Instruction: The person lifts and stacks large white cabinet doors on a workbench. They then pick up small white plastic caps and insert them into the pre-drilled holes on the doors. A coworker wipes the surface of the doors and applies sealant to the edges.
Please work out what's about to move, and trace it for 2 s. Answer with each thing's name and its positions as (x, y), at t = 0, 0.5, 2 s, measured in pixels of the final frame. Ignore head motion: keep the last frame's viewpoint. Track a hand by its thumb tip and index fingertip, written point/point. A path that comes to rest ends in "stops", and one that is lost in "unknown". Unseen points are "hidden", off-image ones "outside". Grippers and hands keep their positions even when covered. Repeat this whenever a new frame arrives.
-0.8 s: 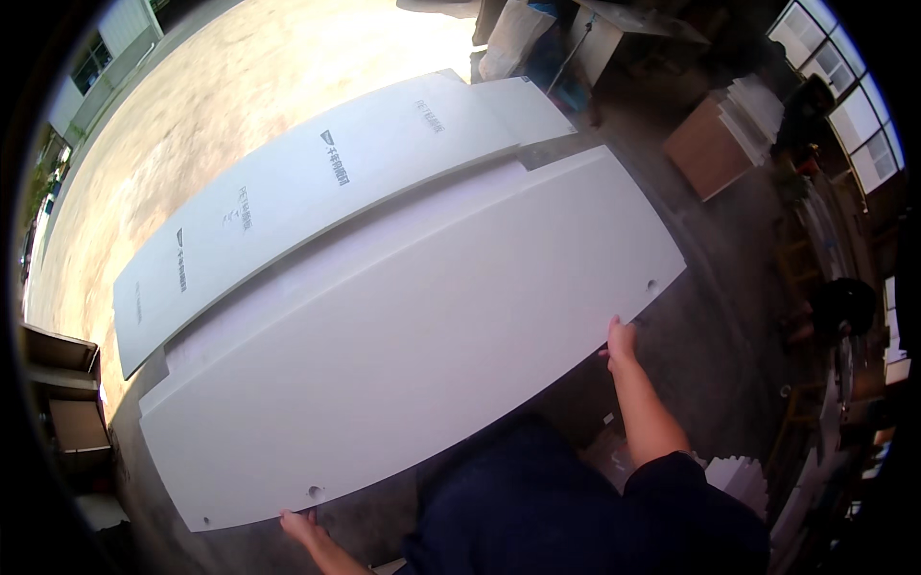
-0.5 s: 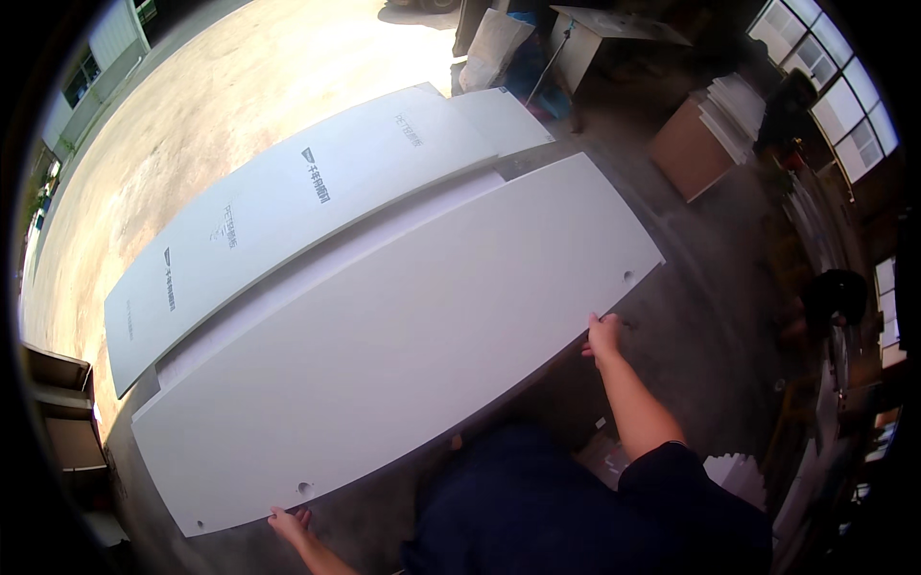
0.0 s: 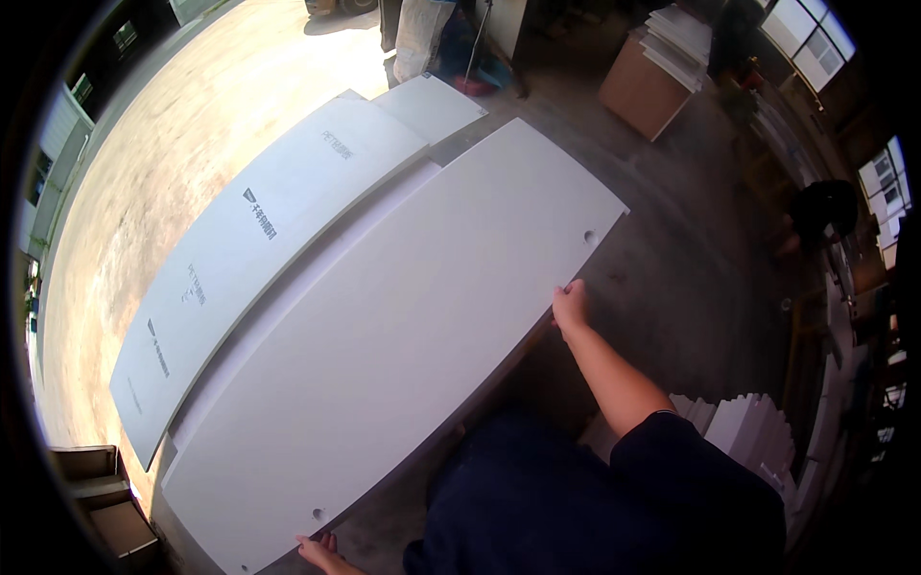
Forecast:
large white cabinet door with hinge holes: (381, 342) (340, 387) (395, 331)
left hand: (294, 531)/(306, 531) (310, 534)/(316, 540) (329, 508)/(340, 520)
right hand: (558, 288)/(567, 292) (593, 201)/(612, 186) (595, 200)/(606, 193)

